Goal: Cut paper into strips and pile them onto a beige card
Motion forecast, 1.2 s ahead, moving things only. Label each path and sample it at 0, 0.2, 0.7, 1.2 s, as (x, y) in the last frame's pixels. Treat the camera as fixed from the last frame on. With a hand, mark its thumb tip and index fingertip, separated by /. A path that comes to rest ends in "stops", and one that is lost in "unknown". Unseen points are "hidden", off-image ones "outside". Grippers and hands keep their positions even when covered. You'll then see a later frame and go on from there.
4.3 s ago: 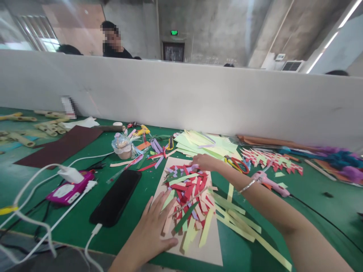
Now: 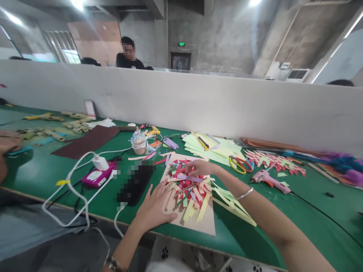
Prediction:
right hand: (189, 173)/(188, 172) (183, 156)/(179, 148) (164, 147)/(163, 135) (167, 140)/(168, 139)

